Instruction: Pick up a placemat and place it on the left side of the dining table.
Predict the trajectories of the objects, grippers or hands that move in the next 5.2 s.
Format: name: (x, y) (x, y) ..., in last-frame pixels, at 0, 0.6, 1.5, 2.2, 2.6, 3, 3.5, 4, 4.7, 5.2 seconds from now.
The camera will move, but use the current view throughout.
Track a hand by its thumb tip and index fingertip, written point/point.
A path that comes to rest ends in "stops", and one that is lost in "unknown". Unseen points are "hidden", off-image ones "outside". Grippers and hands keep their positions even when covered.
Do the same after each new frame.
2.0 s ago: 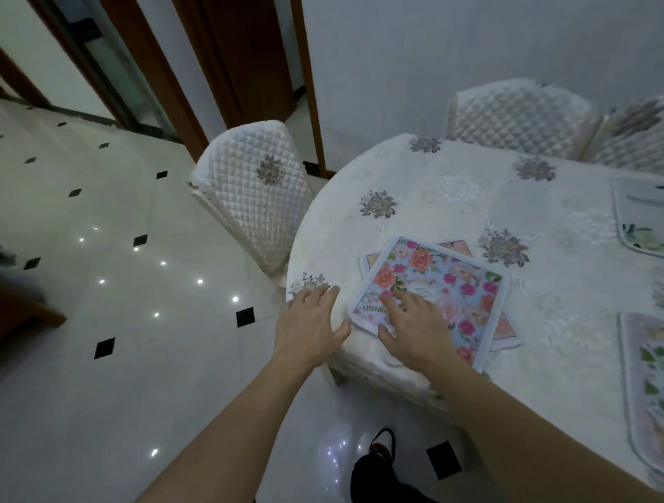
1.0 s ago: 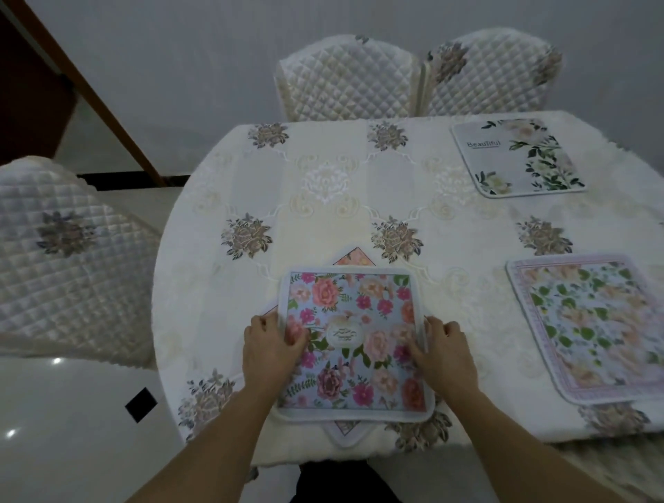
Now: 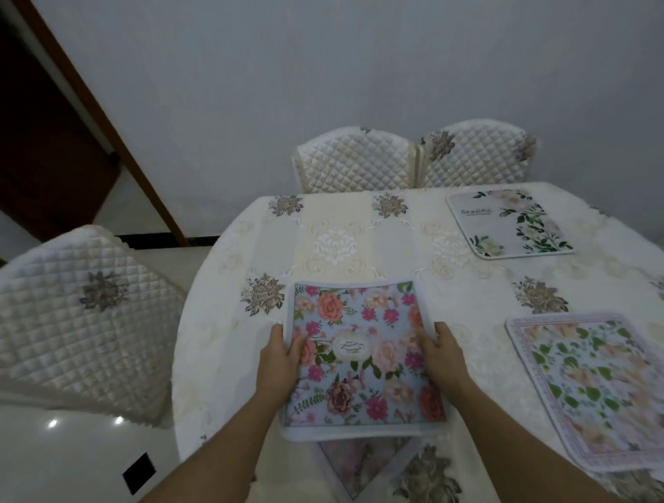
blue placemat with pink roses: (358, 353) (304, 327) outside outside outside outside outside outside (114, 148) (188, 151)
left hand: (304, 335)/(295, 341) (238, 317)/(228, 329) outside outside outside outside outside outside (107, 123)/(108, 128) (190, 124)/(191, 129)
right hand: (420, 331)/(421, 337) (368, 286)/(373, 293) outside outside outside outside outside outside/(2, 171) (135, 154)/(140, 160) (200, 162)/(202, 170)

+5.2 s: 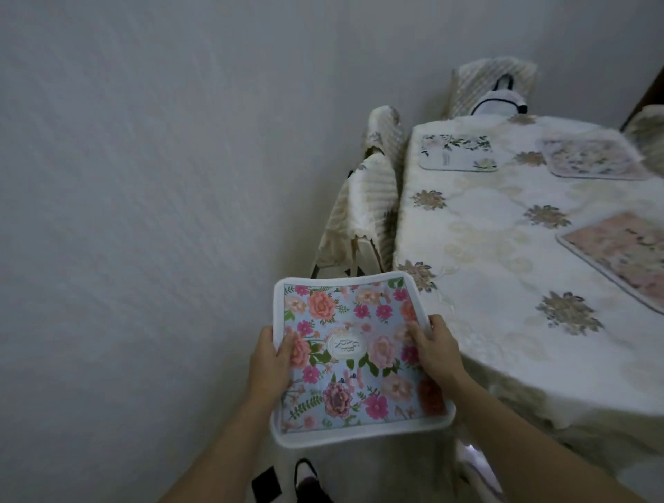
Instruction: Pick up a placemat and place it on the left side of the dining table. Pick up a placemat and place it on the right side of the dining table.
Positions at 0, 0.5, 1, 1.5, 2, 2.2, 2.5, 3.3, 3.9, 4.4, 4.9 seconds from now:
blue placemat with pink roses: (353, 352) (436, 276) (464, 240) (472, 238) (467, 241) (465, 243) (463, 242) (468, 234) stops
left hand: (294, 332)/(291, 339) (395, 230)/(391, 236) (426, 195)/(423, 201) (439, 200)/(436, 206) (438, 207)/(434, 214) (437, 210)/(428, 216) (454, 218)/(448, 207) (466, 212)/(455, 196) (489, 196)/(488, 181) (505, 197)/(513, 181) (597, 293)/(636, 284)
right hand: (411, 323)/(416, 328) (495, 255)/(500, 263) (519, 215)/(523, 224) (520, 210)/(524, 217) (514, 215)/(517, 221) (515, 220)/(522, 226) (489, 219)/(494, 213) (497, 212)/(508, 199) (506, 195)/(517, 185) (532, 204)/(553, 199) (635, 336)/outside

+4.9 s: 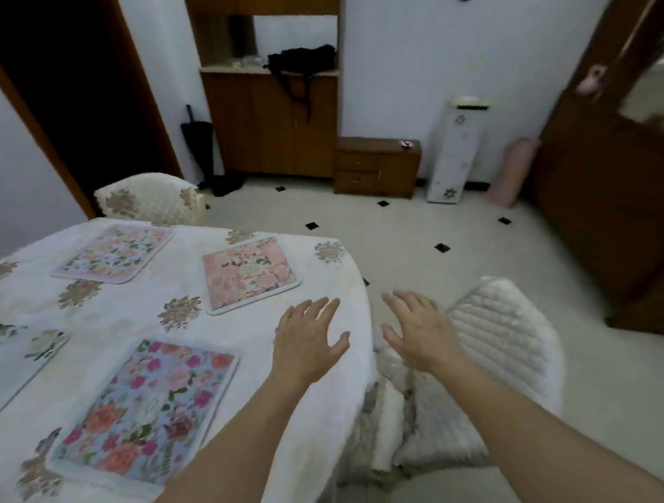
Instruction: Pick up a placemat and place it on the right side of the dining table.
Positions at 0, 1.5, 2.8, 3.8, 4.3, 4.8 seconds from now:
left hand: (346, 333)/(335, 304) outside (521, 188)/(504, 183) (395, 168)/(380, 168) (321, 168)/(307, 169) (262, 183)/(247, 188)
right hand: (386, 328)/(388, 304) outside (535, 189)/(528, 183) (402, 162)/(391, 162) (329, 161)/(318, 161) (266, 174)/(252, 176)

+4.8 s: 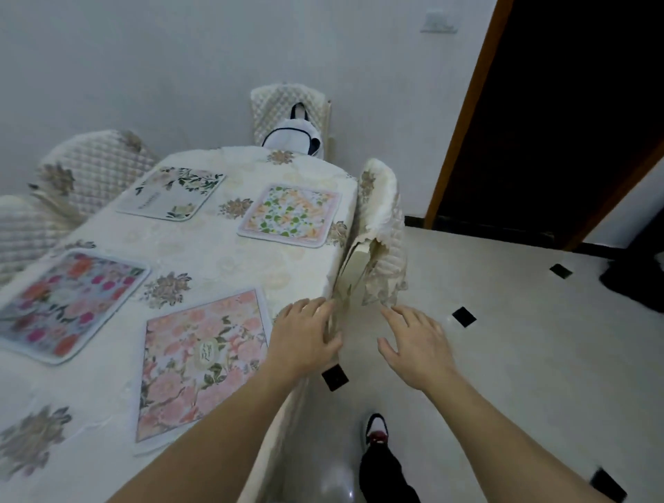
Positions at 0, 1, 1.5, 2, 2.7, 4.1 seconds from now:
pink floral placemat: (203, 360) (203, 360) (210, 357) (214, 359) (226, 342) (221, 345)
left hand: (339, 335)/(331, 308) (180, 344)/(146, 351) (204, 387)/(167, 426) (196, 397)/(175, 431) (177, 377)/(176, 388) (228, 355)/(197, 350)
right hand: (380, 338)/(382, 311) (221, 281)/(205, 268) (221, 316)/(202, 305) (214, 322)/(203, 297) (234, 293)/(241, 290) (229, 338)/(208, 316)

